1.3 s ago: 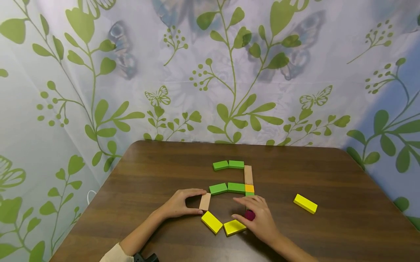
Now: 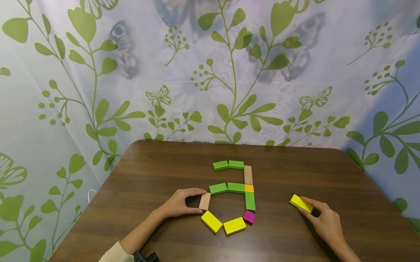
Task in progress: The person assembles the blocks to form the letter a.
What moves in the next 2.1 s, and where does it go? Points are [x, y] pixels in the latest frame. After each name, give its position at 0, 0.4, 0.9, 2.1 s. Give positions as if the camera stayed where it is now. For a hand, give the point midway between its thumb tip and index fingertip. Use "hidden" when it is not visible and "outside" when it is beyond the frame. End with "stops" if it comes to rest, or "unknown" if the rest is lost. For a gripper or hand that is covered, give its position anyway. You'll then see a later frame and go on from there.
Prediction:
yellow rectangular block: [302, 204] [281, 208] [267, 216] hidden
right hand: [304, 205] [285, 210] [269, 218] unknown

